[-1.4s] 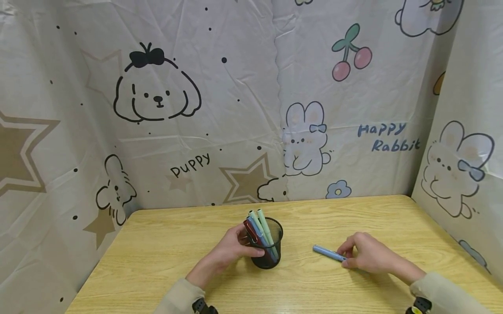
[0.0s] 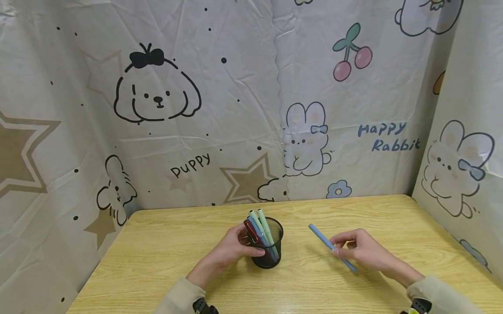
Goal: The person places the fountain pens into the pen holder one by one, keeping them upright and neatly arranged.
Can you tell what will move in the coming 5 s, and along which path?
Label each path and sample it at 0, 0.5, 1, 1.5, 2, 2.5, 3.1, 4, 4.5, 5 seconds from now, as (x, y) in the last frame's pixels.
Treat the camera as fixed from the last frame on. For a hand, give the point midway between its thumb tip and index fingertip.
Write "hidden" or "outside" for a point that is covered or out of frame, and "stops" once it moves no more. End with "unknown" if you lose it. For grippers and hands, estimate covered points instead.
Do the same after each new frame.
blue fountain pen: (332, 248) (327, 242) (321, 237) (313, 237) (308, 232) (301, 223) (288, 213) (273, 219) (272, 224) (264, 237)
right hand: (327, 245) (322, 239) (317, 234) (310, 236) (305, 230) (299, 222) (286, 214) (271, 219) (270, 222) (269, 225)

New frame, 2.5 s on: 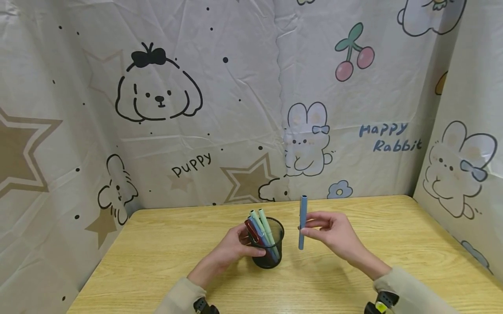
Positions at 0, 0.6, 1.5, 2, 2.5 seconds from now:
blue fountain pen: (303, 223) (290, 213) (274, 219) (273, 224) (265, 237)
right hand: (300, 222) (287, 214) (272, 219) (271, 223) (270, 225)

